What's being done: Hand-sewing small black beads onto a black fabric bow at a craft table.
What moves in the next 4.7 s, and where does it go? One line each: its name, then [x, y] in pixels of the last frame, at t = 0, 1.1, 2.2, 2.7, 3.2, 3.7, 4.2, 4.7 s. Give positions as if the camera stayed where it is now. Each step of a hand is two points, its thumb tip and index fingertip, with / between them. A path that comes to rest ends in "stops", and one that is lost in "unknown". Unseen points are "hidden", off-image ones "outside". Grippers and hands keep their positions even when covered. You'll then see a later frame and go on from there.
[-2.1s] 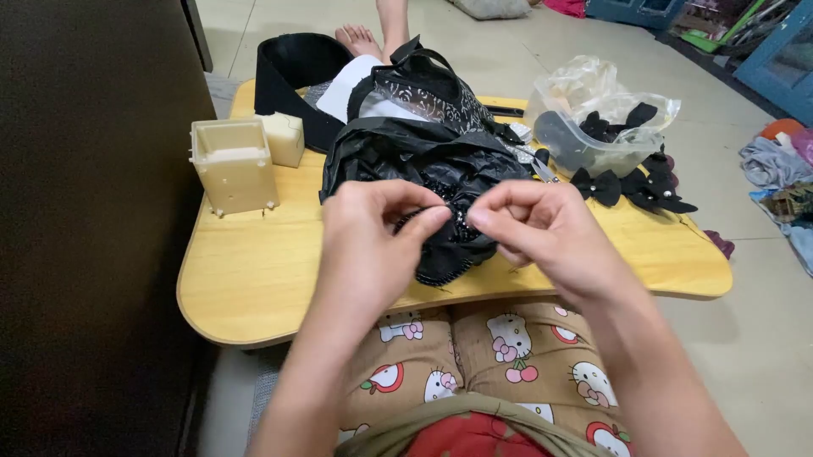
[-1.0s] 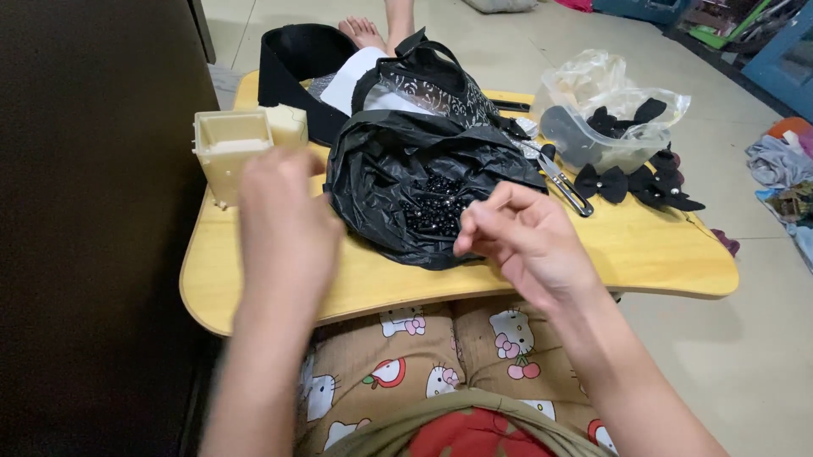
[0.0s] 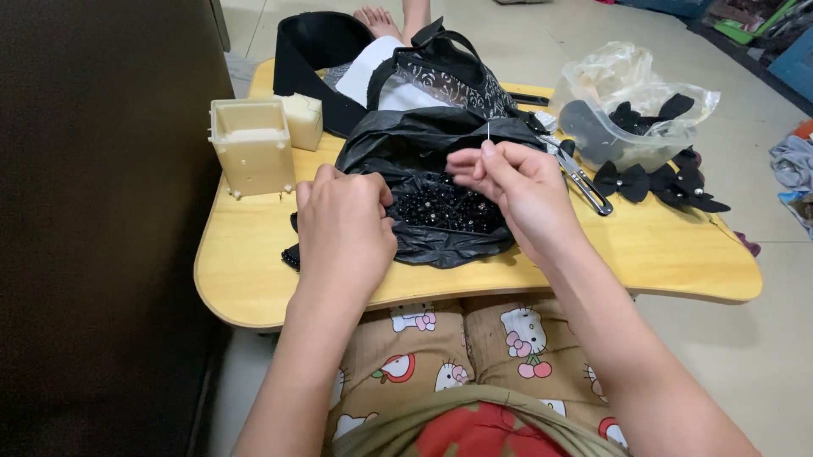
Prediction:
sewing needle with black thread: [488, 132] [515, 172] [516, 179] [453, 148] [504, 140] [474, 164] [450, 169] [475, 161]
left hand: [381, 224]/[386, 208] [406, 213]/[415, 210] [392, 220]/[403, 204] [388, 222]/[390, 207] [386, 222]/[385, 203] [386, 219]/[384, 202] [400, 210]/[396, 194] [401, 216]/[392, 213]
right hand: [490, 143]/[482, 180] [513, 183]/[493, 183] [511, 189]/[495, 194] [454, 161]/[441, 175] [499, 153]/[487, 167] [470, 170]/[458, 186] [453, 187]/[438, 202] [472, 178]/[454, 193]

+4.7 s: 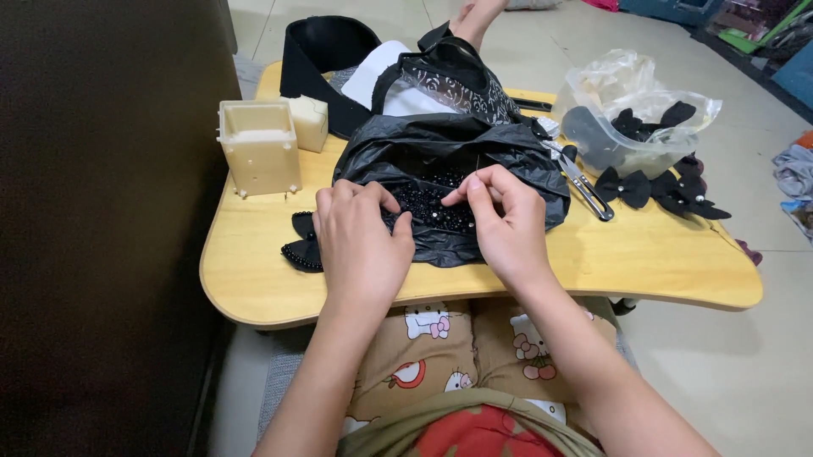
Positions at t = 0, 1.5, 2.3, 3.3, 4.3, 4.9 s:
sewing needle with black thread: [476, 165] [443, 179] [454, 173] [517, 209] [527, 222] [525, 227]
left hand: [402, 220]/[393, 217] [404, 223]/[385, 200] [405, 227]/[390, 222] [430, 233]/[428, 239] [443, 232]/[441, 211] [439, 209]/[444, 206]
right hand: [474, 182]/[455, 197] [451, 193]/[444, 211] [459, 186]/[444, 200] [516, 220]/[496, 232] [535, 229]/[525, 250] [532, 239]/[525, 262]

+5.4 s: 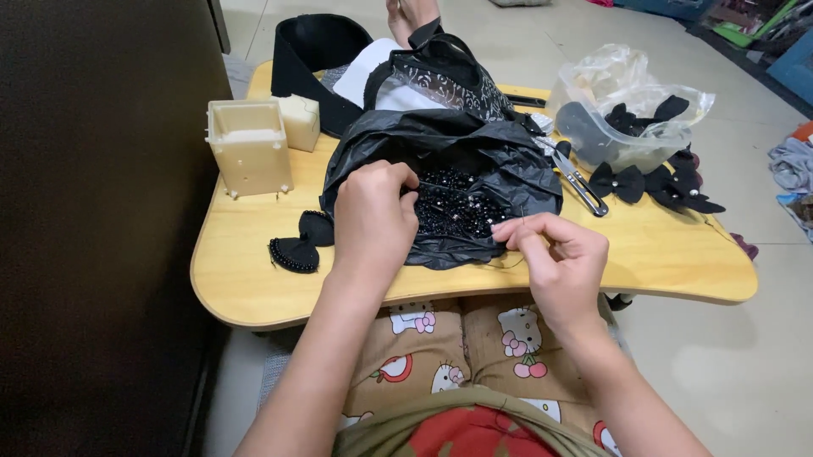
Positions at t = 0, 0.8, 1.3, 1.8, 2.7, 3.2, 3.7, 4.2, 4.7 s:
sewing needle with black thread: [522, 222] [521, 228] [522, 224] [522, 222] [494, 203] [498, 202] [490, 194] [503, 196] [503, 200]
left hand: [409, 198]/[415, 187] [447, 209]/[458, 205] [460, 210]/[461, 204] [468, 219]/[466, 200] [487, 179]/[479, 169] [486, 181]/[479, 172] [467, 170]/[463, 170] [476, 197]/[475, 190] [472, 348]/[475, 343]
right hand: [520, 232]/[509, 255] [521, 239]/[509, 263] [523, 238]/[509, 260] [519, 237]/[507, 258] [496, 219]/[478, 205] [496, 219]/[477, 203] [492, 206]/[474, 194] [499, 211]/[483, 203] [502, 215]/[482, 215]

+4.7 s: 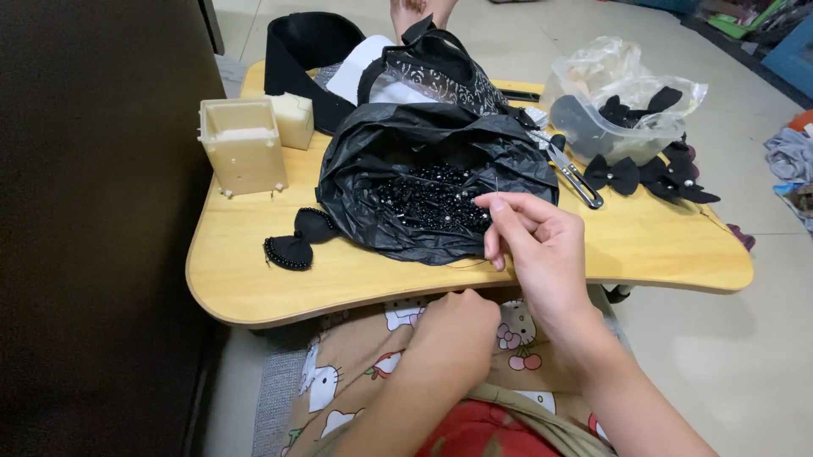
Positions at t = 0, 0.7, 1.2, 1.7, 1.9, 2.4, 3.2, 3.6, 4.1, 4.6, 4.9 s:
sewing needle with black thread: [495, 189] [492, 187] [491, 189] [514, 179] [495, 189] [466, 206] [471, 188] [502, 134] [528, 151] [529, 160] [531, 160]
left hand: [469, 339]/[471, 335] [469, 368]/[463, 352] [472, 360]/[466, 350] [492, 230]/[497, 243] [451, 187]/[459, 186] [458, 185]/[470, 186] [463, 187]/[470, 184] [488, 150]/[493, 148] [476, 184]/[498, 166] [446, 183]/[448, 181] [443, 192]/[445, 189]
right hand: [496, 205]/[475, 205] [493, 204]/[474, 203] [492, 206]/[473, 205] [510, 198]/[492, 193] [494, 202]/[478, 189] [471, 220]/[454, 203] [473, 200]/[459, 194] [505, 148]/[492, 157] [530, 166]/[515, 174] [530, 172]/[514, 177] [532, 174]/[517, 178]

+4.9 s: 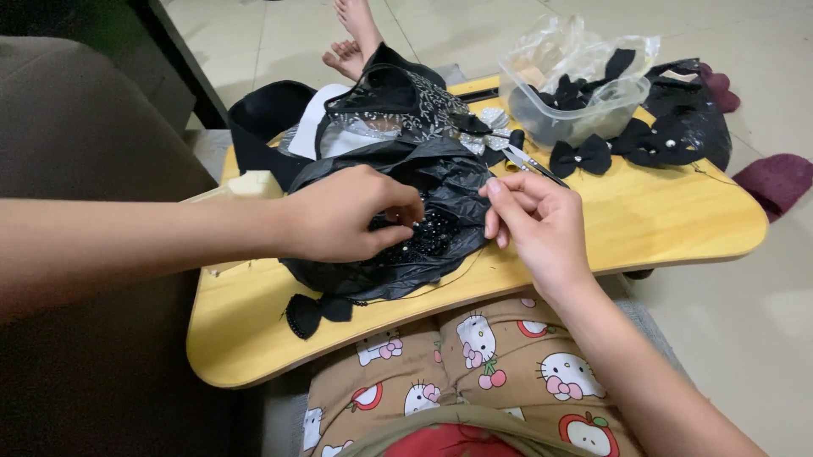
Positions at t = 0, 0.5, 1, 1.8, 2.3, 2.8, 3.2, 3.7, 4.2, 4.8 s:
sewing needle with black thread: [488, 173] [454, 199] [414, 191] [418, 195] [401, 194] [404, 197] [408, 193] [407, 197] [406, 203] [401, 217]
left hand: [405, 231]/[409, 226] [393, 254]/[394, 248] [378, 240]/[383, 247] [391, 259]/[384, 256] [393, 237]/[394, 236] [385, 224]/[378, 229] [406, 218]/[398, 244] [387, 209]/[402, 230] [395, 217]/[402, 200] [397, 210]/[402, 198]
right hand: [492, 186]/[479, 193] [460, 211]/[446, 220] [422, 203]/[408, 214] [421, 207]/[409, 213] [408, 204]/[395, 213] [411, 206]/[396, 215] [415, 206]/[398, 212] [413, 204]/[400, 207] [408, 209]/[397, 211] [402, 225]/[392, 223]

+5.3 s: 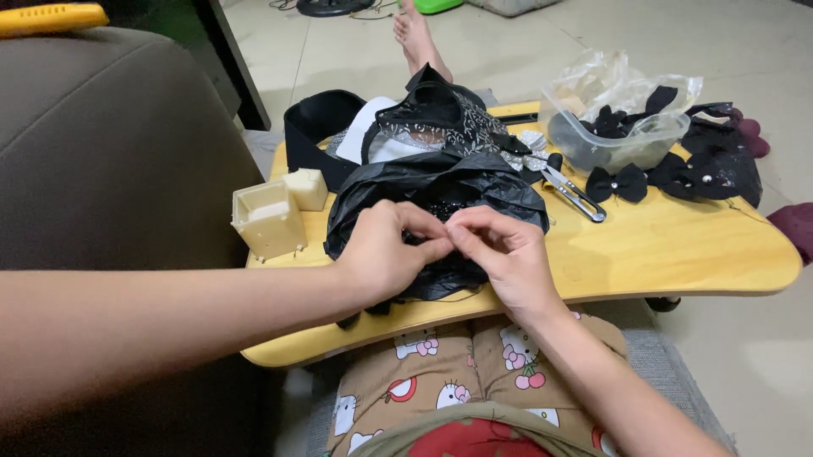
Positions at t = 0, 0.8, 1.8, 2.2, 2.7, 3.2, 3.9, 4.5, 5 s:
black fabric bow with beaded edge: [365, 314] [486, 270] [472, 282] [465, 264] [471, 249] [474, 250] [479, 253] [475, 260] [470, 260]
sewing needle with black thread: [447, 225] [605, 134] [459, 219] [471, 213] [480, 212] [475, 217] [483, 220] stops
left hand: [445, 251]/[446, 239] [453, 270]/[454, 287] [461, 241]/[448, 257] [454, 229]/[463, 246] [460, 236]/[469, 232] [467, 227]/[467, 223] [474, 234]/[470, 220] [472, 231]/[474, 220] [460, 229]/[461, 219]
right hand: [450, 230]/[448, 226] [605, 136]/[601, 145] [470, 219]/[457, 235] [476, 215]/[470, 228] [493, 209]/[483, 211] [487, 227]/[487, 220] [494, 224]/[491, 218] [496, 224]/[495, 216] [501, 230]/[500, 238]

